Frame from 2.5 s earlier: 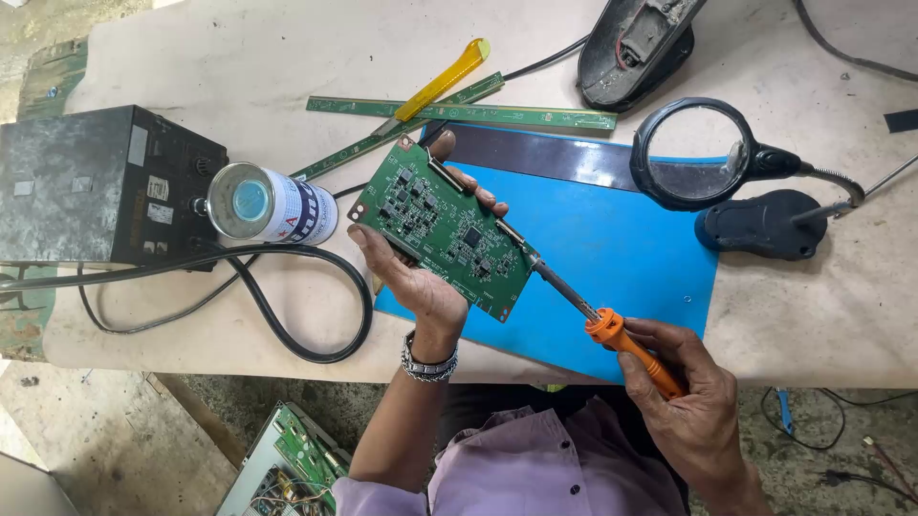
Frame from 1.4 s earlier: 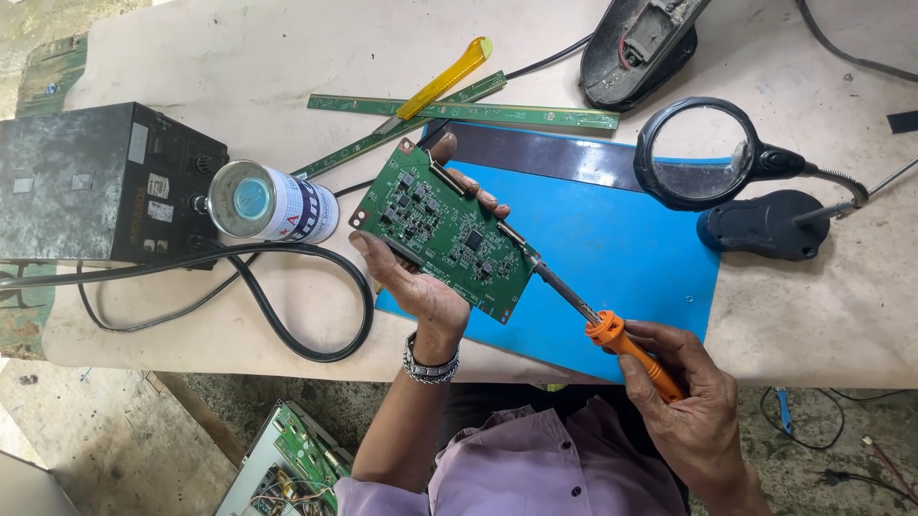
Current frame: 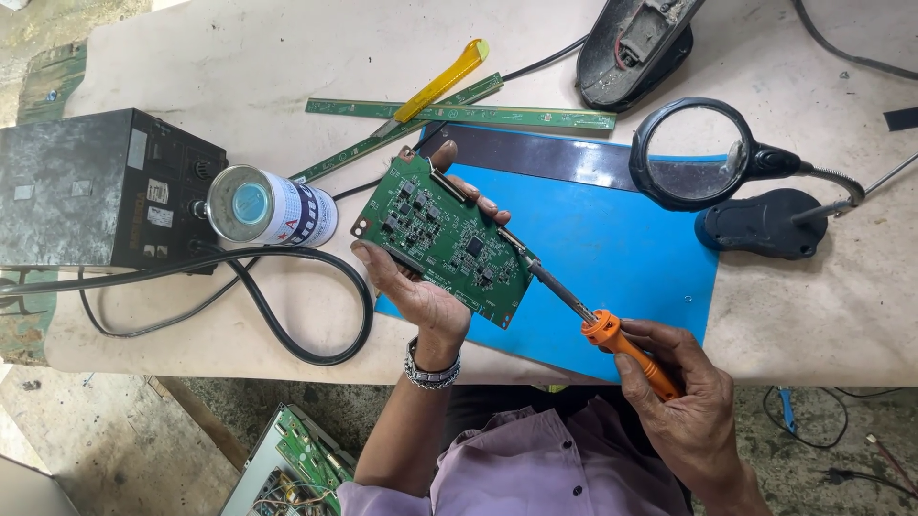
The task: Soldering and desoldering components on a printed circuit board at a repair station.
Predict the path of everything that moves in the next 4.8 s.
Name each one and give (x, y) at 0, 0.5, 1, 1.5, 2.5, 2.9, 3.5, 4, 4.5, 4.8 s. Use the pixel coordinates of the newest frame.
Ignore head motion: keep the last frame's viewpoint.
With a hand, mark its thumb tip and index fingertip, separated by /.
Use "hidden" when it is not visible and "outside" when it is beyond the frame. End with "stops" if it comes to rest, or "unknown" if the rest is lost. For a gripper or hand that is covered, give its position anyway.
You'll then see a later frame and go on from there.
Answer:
left hand: (357, 244)/(438, 151) (355, 244)/(438, 150) (352, 245)/(444, 148) (354, 244)/(441, 150) (350, 250)/(445, 153) (354, 249)/(447, 152) (350, 254)/(447, 151) (343, 258)/(444, 151) (341, 261)/(443, 147) (340, 270)/(442, 146)

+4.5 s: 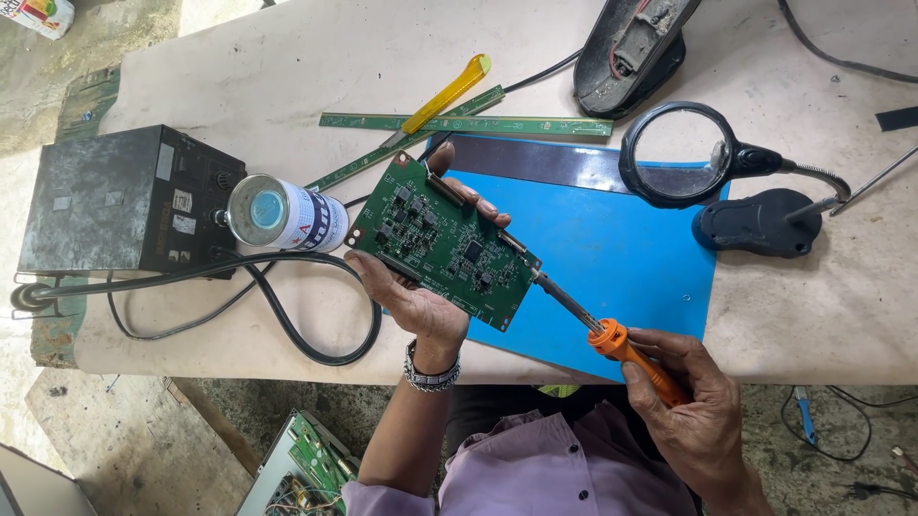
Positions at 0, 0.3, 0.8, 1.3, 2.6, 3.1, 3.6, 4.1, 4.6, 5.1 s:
green rectangular circuit board: (442, 242) (440, 243) (436, 246) (435, 246) (432, 254) (422, 255) (467, 264) (460, 248) (444, 248) (445, 248)
orange-handled soldering iron: (610, 338) (609, 336) (607, 337) (606, 340) (607, 342) outside outside (658, 382) (603, 342) (601, 336)
left hand: (348, 255)/(442, 152) (346, 263)/(441, 151) (340, 268)/(434, 154) (337, 270)/(434, 154) (331, 279)/(432, 156) (315, 277)/(391, 168) (407, 292)/(458, 152) (359, 245)/(463, 147) (349, 251)/(447, 155) (354, 253)/(448, 153)
right hand: (627, 372)/(633, 335) (628, 370)/(634, 333) (626, 372)/(632, 335) (626, 373)/(632, 338) (627, 377)/(633, 340) outside outside (669, 417)/(687, 370) (613, 374)/(625, 329) (609, 367)/(621, 324)

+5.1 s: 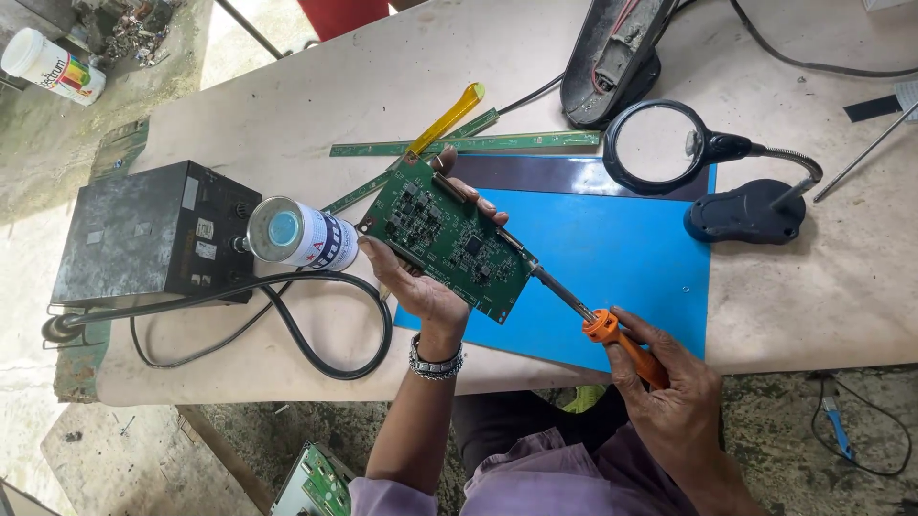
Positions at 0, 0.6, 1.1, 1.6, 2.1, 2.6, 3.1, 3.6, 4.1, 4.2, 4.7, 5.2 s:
left hand: (365, 242)/(445, 155) (359, 250)/(445, 157) (361, 250)/(444, 157) (357, 251)/(444, 156) (356, 252)/(445, 157) (358, 252)/(447, 158) (357, 253)/(446, 156) (359, 254)/(447, 157) (358, 256)/(445, 159) (357, 257)/(447, 158) (356, 260)/(446, 161) (357, 273)/(445, 163)

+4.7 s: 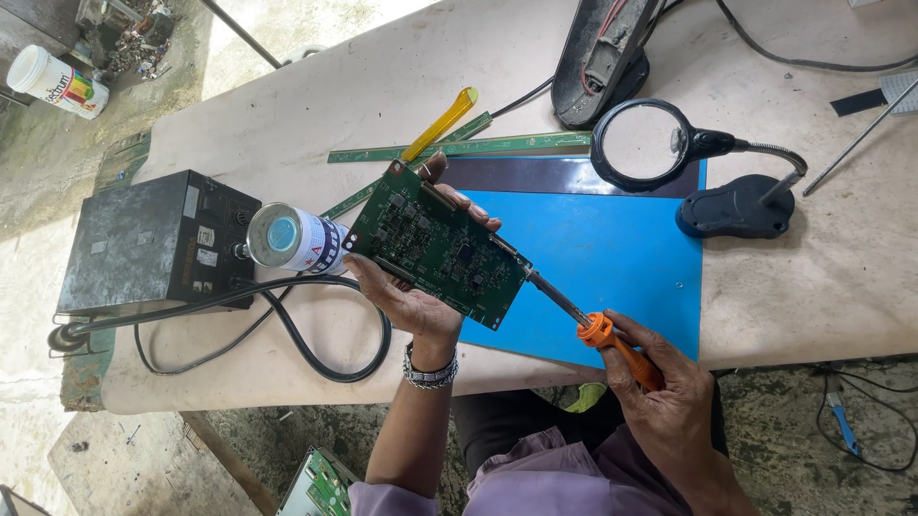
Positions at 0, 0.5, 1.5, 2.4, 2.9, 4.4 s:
green rectangular circuit board: (436, 245) (436, 247) (435, 248) (437, 249) (437, 251) (504, 230)
left hand: (349, 260)/(435, 162) (350, 273)/(435, 165) (347, 272)/(434, 165) (349, 275)/(434, 164) (346, 277)/(436, 167) (444, 191)/(524, 162)

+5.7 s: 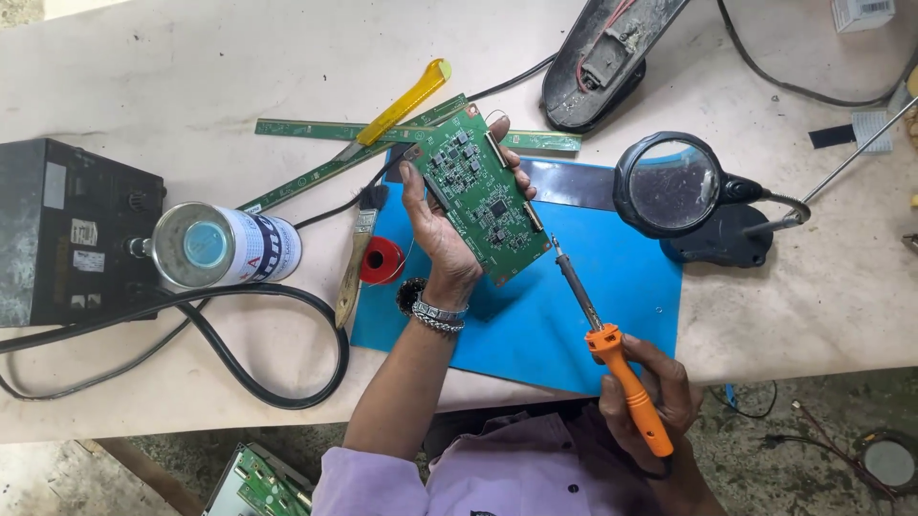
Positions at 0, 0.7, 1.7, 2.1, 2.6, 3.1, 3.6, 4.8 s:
left hand: (404, 165)/(502, 123) (394, 167)/(494, 125) (387, 172)/(491, 127) stops

